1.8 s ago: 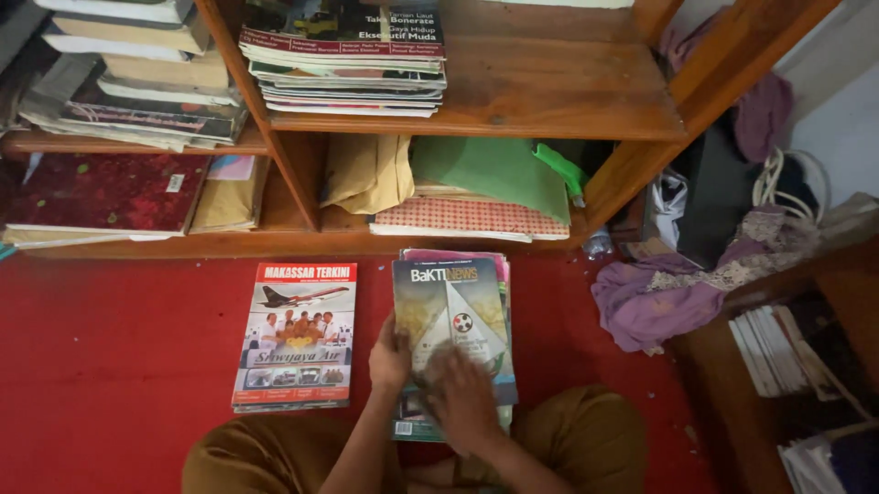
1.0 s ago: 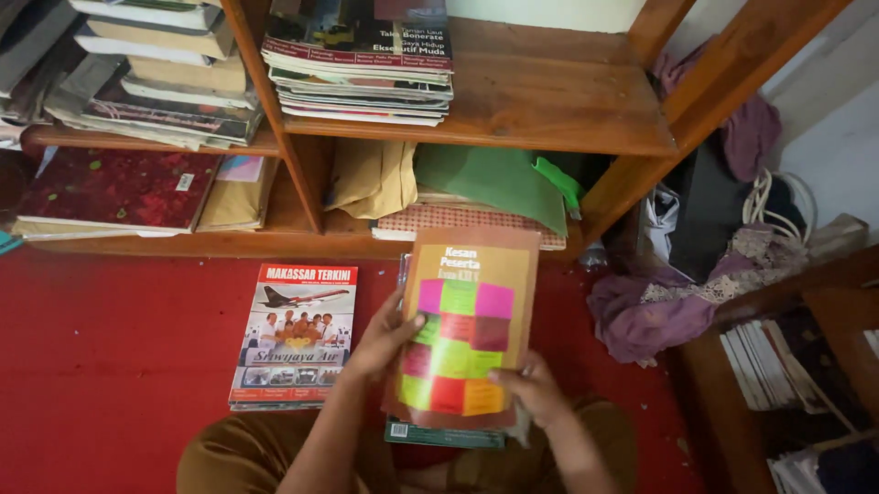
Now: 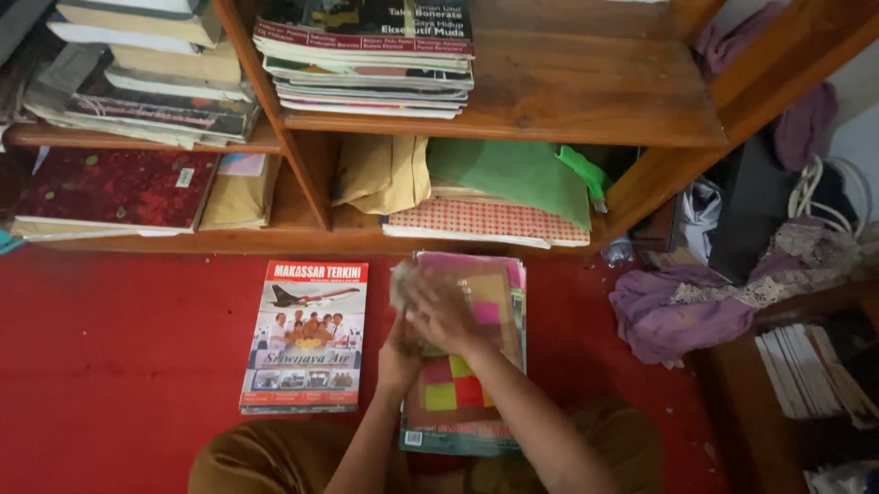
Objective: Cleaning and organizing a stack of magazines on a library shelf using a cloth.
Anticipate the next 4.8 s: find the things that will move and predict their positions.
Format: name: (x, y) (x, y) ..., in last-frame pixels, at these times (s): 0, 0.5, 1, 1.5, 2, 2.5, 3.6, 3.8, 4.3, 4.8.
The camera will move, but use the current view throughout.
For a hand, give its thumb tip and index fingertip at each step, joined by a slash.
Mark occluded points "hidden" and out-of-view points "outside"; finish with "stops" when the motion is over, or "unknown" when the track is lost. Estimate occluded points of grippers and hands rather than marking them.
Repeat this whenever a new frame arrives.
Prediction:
grey cleaning cloth: (409, 284) (449, 302) (470, 263) (455, 353) (438, 361) (499, 284) (496, 391) (539, 340) (469, 303) (418, 352)
BaKTI News magazine with sailboat cover: (460, 343) (460, 340) (465, 343) (480, 341) (478, 326) (473, 333) (442, 334) (453, 348) stops
left hand: (418, 351)/(403, 310) (418, 349)/(405, 306) (413, 335)/(404, 306) (420, 346)/(409, 312) (423, 349)/(411, 316) (428, 348)/(419, 315) (411, 346)/(404, 324) (409, 354)/(391, 324) (414, 357)/(387, 325) (399, 364)/(381, 329)
right hand: (410, 306)/(412, 277) (450, 332)/(451, 295) (462, 286)/(473, 257) (460, 388)/(463, 349) (436, 402)/(447, 359) (485, 307)/(506, 280) (473, 383)/(483, 355) (520, 354)/(527, 351) (458, 338)/(468, 304) (425, 386)/(423, 347)

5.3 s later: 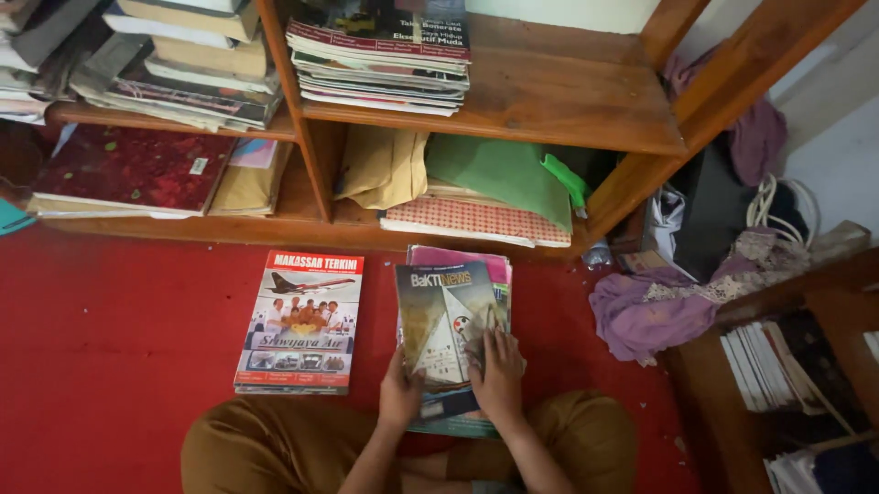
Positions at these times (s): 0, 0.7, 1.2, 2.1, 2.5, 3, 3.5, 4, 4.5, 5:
grey cleaning cloth: (483, 333) (509, 293) (505, 52) outside (377, 89) (358, 317) (357, 337) (373, 316) (505, 318) (509, 336)
BaKTI News magazine with sailboat cover: (450, 336) (423, 264) (397, 20) outside (388, 21) stops
red Makassar Terkini magazine with airplane cover: (302, 318) (302, 318) (302, 318) (302, 318) (302, 318) (313, 302) (317, 305) (325, 278) (453, 300) (466, 315)
left hand: (419, 376)/(403, 345) (358, 318)/(337, 277) (373, 92)/(324, 10) (378, 33)/(368, 1) (361, 106)/(351, 69) (296, 315)/(275, 301) (285, 311)/(265, 314) (288, 297)/(271, 270) (413, 299)/(400, 279) (430, 331)/(416, 301)
right hand: (472, 365)/(487, 331) (493, 314)/(509, 276) (474, 73)/(505, 36) (416, 4)/outside (383, 112)/(388, 76) (357, 310)/(366, 305) (355, 331)/(363, 321) (365, 310)/(376, 299) (491, 313)/(500, 306) (499, 335)/(511, 324)

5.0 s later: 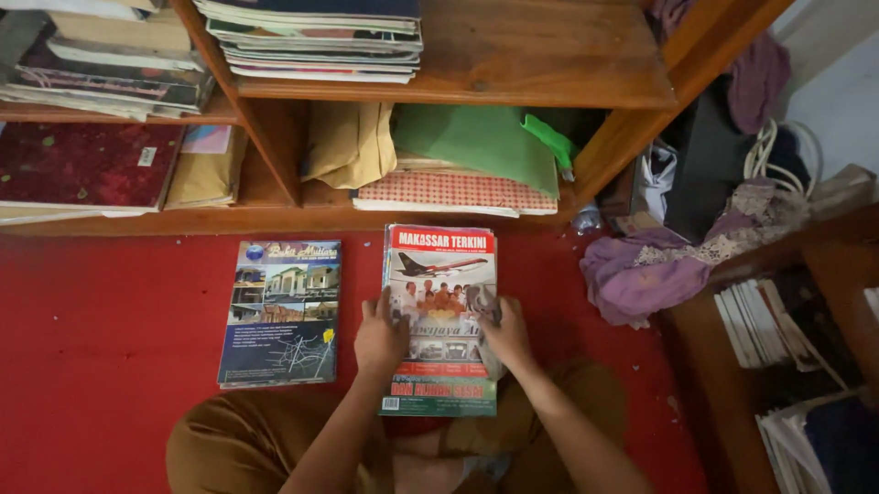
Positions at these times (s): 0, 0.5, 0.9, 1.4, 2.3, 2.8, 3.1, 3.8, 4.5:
grey cleaning cloth: (489, 318) (433, 289) (392, 248) (443, 236) (419, 242) (469, 244) (420, 253) (476, 267) (417, 304)
left hand: (405, 321)/(388, 291) (411, 327)/(399, 310) (414, 326)/(401, 295) (414, 326)/(400, 293) (416, 329)/(392, 292) (409, 330)/(392, 293) (398, 323)/(383, 283) (388, 326)/(396, 294) (385, 310)/(385, 291)
right hand: (478, 319)/(491, 305) (427, 325)/(423, 294) (389, 285)/(387, 260) (430, 264)/(438, 231) (403, 268)/(411, 236) (444, 267)/(463, 238) (413, 273)/(412, 239) (451, 289)/(472, 254) (398, 342)/(410, 299)

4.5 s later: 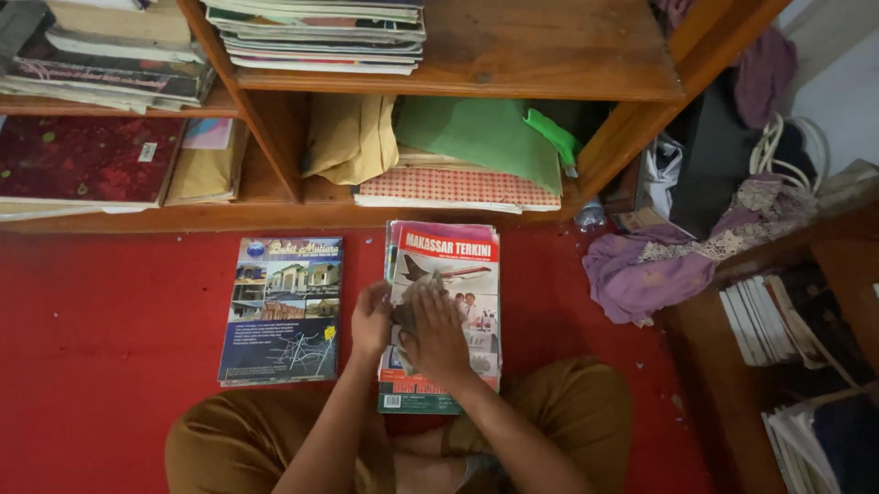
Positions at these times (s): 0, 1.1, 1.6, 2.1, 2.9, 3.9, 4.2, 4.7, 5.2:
grey cleaning cloth: (422, 299) (442, 295) (412, 308) (501, 284) (461, 233) (397, 250) (462, 265) (404, 278) (463, 295)
left hand: (389, 305)/(389, 286) (398, 318)/(391, 300) (416, 320)/(428, 316) (409, 308)/(396, 293) (409, 310)/(382, 280) (406, 310)/(384, 282) (407, 310)/(385, 281) (388, 300)/(384, 291) (397, 315)/(380, 282)
right hand: (402, 337)/(414, 294) (435, 327)/(439, 288) (414, 324)/(408, 286) (489, 295)/(508, 271) (429, 262)/(448, 233) (395, 278)/(387, 252) (441, 295)/(442, 264) (405, 314)/(384, 283) (454, 322)/(459, 289)

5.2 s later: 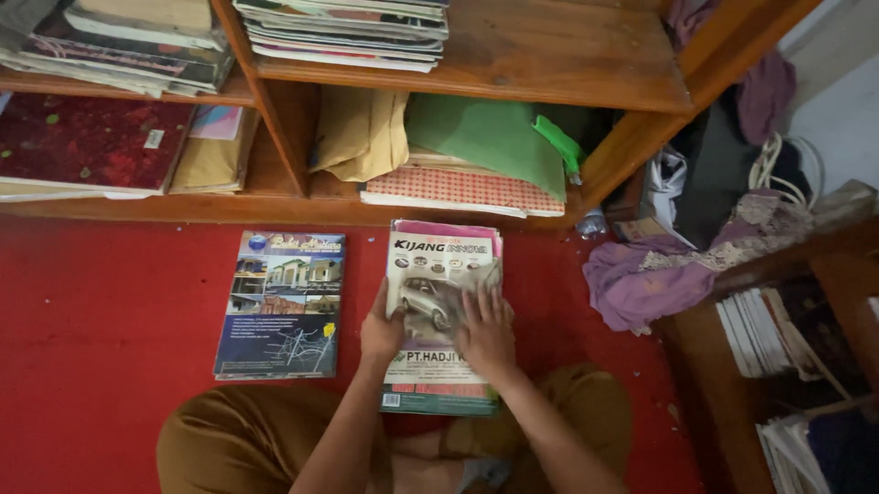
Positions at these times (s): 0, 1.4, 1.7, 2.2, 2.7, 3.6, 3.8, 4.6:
grey cleaning cloth: (467, 295) (464, 278) (444, 308) (416, 289) (518, 285) (415, 286) (462, 343) (503, 290)
red Makassar Terkini magazine with airplane cover: (441, 306) (438, 303) (441, 305) (426, 303) (440, 313) (440, 317) (433, 318) (423, 222)
left hand: (399, 313)/(384, 280) (401, 309)/(384, 278) (402, 309)/(384, 284) (369, 291)/(404, 287) (406, 309)/(393, 294) (400, 320)/(378, 285) (401, 322)/(382, 304) (353, 279)/(323, 227)
right hand: (456, 321)/(462, 289) (444, 313)/(447, 274) (429, 344)/(436, 304) (392, 305)/(411, 272) (495, 293)/(516, 279) (410, 335)/(407, 303) (439, 375)/(445, 333) (495, 291)/(495, 269)

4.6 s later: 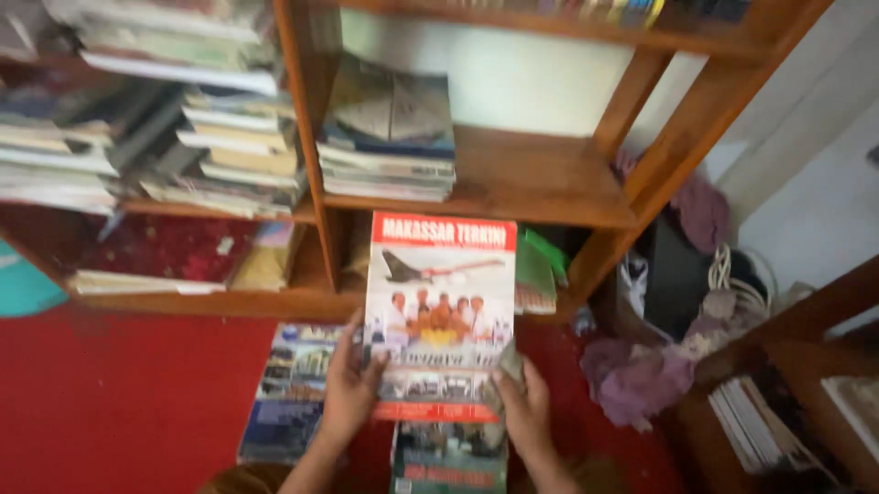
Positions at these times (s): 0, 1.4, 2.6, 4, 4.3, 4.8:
grey cleaning cloth: (505, 376) (490, 103) (357, 401) (497, 395) (463, 411) (459, 428)
red Makassar Terkini magazine with airplane cover: (439, 316) (395, 99) (409, 154) stops
blue magazine with Bukit Mutiara housing ad: (291, 391) (291, 391) (314, 382) (456, 388) (452, 391) (458, 399)
left hand: (383, 359)/(363, 316) (391, 150)/(365, 131) (286, 382)/(271, 385) (418, 396)/(409, 364) (416, 403)/(406, 370) (421, 422)/(419, 380)
right hand: (498, 376)/(498, 358) (499, 78)/(500, 76) (359, 395)/(367, 384) (495, 399)/(500, 383) (468, 415)/(469, 388) (470, 440)/(467, 416)

